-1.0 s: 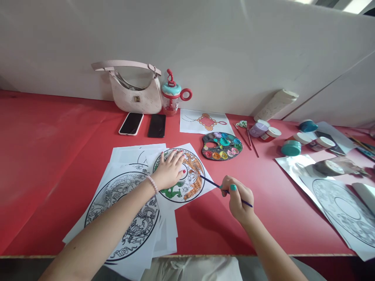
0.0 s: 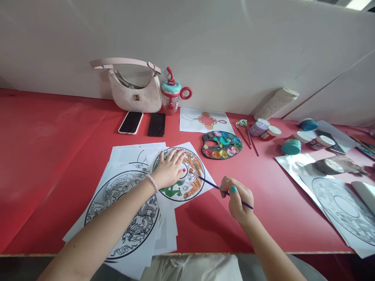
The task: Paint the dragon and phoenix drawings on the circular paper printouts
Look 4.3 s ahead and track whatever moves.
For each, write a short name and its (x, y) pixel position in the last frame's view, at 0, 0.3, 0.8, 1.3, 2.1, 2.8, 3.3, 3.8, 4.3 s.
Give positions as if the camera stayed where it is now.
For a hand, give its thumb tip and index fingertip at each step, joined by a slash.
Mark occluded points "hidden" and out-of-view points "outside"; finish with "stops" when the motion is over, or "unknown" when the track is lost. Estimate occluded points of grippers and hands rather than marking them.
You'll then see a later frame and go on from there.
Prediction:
right hand: (232, 186)/(226, 198) (232, 186)/(225, 198) (233, 186)/(226, 197) (233, 187)/(226, 200) (235, 190)/(227, 201) (238, 189)/(230, 199) (231, 186)/(224, 195) (230, 186)/(224, 196) (225, 183)/(219, 192)

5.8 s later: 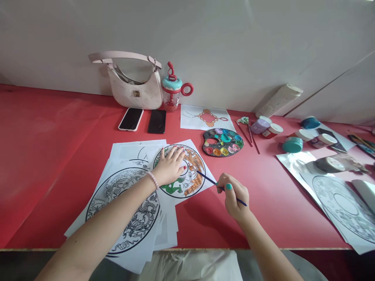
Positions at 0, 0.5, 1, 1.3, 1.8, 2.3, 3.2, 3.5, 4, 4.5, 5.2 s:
blue-handled paintbrush: (220, 187) (223, 189) (226, 192) (224, 192) (227, 197) (224, 197) (224, 197) (224, 197) (227, 197) (226, 197) (228, 202)
right hand: (227, 184)/(221, 193) (231, 184)/(223, 194) (232, 186)/(224, 195) (232, 187)/(224, 196) (236, 194)/(227, 204) (234, 194)/(226, 205) (232, 193)/(224, 204) (232, 192)/(224, 203) (236, 193)/(227, 203) (235, 193)/(227, 203) (237, 198)/(229, 207)

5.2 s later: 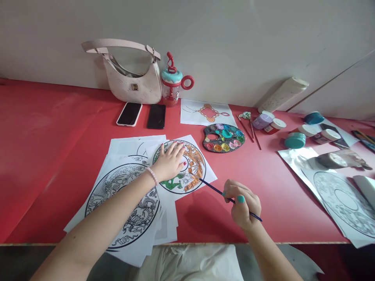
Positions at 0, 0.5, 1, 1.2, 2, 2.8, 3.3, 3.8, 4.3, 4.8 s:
blue-handled paintbrush: (229, 198) (228, 198) (232, 202) (232, 200) (233, 200) (234, 203) (235, 205) (228, 210) (232, 210) (234, 206)
right hand: (238, 194)/(230, 203) (238, 194)/(229, 204) (242, 197)/(231, 208) (243, 196)/(232, 206) (245, 196)/(234, 207) (245, 198)/(234, 208) (249, 203)/(235, 212) (242, 207)/(229, 216) (246, 208)/(230, 215) (249, 204)/(233, 211)

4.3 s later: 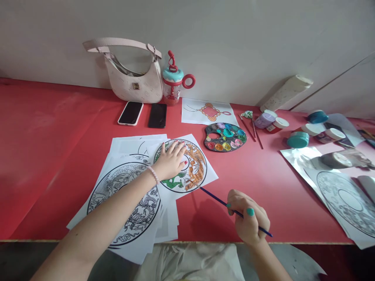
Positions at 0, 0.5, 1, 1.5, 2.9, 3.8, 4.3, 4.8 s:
blue-handled paintbrush: (233, 209) (235, 205) (233, 208) (228, 213) (222, 211) (225, 220) (221, 221) (219, 221)
right hand: (248, 207)/(231, 214) (250, 203)/(235, 210) (246, 205)/(232, 213) (240, 213)/(226, 221) (235, 211)/(223, 219) (237, 218)/(222, 223) (229, 223)/(217, 228) (228, 224)/(217, 228)

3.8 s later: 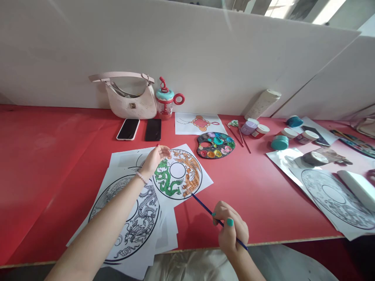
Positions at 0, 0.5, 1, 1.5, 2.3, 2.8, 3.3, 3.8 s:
blue-handled paintbrush: (218, 220) (215, 223) (213, 222) (234, 208) (230, 215) (221, 219) (222, 211) (229, 211)
right hand: (228, 217)/(216, 224) (222, 223)/(213, 229) (221, 224)/(212, 229) (248, 215)/(233, 216) (240, 208)/(231, 222) (232, 213)/(223, 224) (233, 208)/(224, 221) (238, 201)/(230, 215)

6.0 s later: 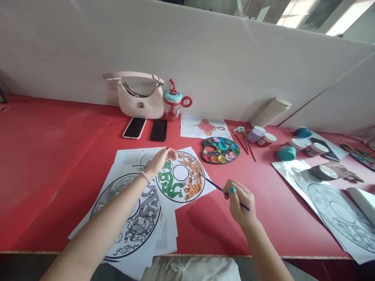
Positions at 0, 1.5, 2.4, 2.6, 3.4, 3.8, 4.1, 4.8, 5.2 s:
blue-handled paintbrush: (224, 191) (228, 224) (225, 216) (228, 217) (246, 179) (245, 175) (232, 193) (232, 197) (233, 203)
right hand: (233, 189)/(228, 201) (237, 217)/(231, 232) (233, 212)/(228, 225) (234, 209)/(230, 222) (254, 175)/(244, 184) (251, 168)/(243, 180) (241, 187)/(237, 199) (239, 187)/(236, 200) (240, 197)/(239, 211)

